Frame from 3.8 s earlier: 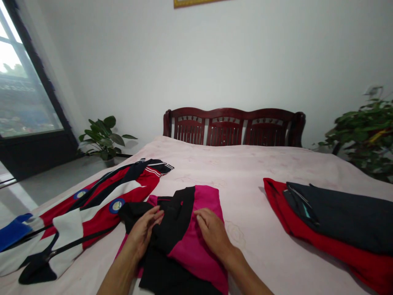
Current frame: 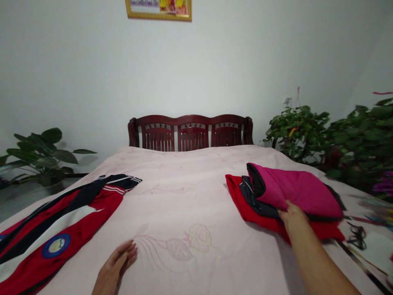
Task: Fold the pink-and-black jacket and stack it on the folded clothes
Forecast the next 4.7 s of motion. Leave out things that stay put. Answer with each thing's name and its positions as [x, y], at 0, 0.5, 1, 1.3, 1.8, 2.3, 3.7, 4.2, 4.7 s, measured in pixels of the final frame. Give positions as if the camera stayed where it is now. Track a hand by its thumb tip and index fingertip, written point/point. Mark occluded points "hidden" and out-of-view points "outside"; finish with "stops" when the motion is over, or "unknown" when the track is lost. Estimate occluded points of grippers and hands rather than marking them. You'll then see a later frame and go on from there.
red, white and navy track jacket: [58, 234] [58, 234] [58, 234] [58, 234] [3, 267] [35, 224] [163, 250] [172, 240] [149, 237]
left hand: [129, 249]/[130, 242] [133, 250]/[134, 244] [129, 248]/[133, 242] [76, 236]/[81, 224] [49, 245]/[42, 240] [74, 193]/[78, 195] [163, 235]/[170, 218] [179, 204]/[186, 205] [119, 235]/[121, 229]

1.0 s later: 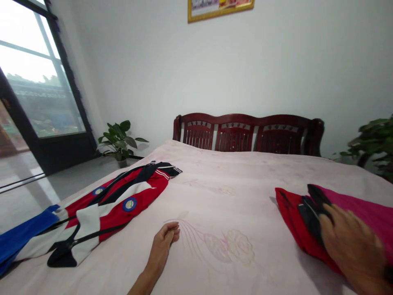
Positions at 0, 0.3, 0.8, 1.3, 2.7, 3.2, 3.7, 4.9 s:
red, white and navy track jacket: [115, 211] [115, 211] [113, 208] [133, 187] [219, 245] [235, 241] [201, 226] [207, 218]
left hand: [175, 228]/[177, 224] [142, 203]/[144, 195] [126, 203]/[122, 198] [144, 171]/[145, 173] [207, 229]/[213, 215] [225, 204]/[232, 208] [169, 214]/[168, 209] [169, 226]/[163, 213]

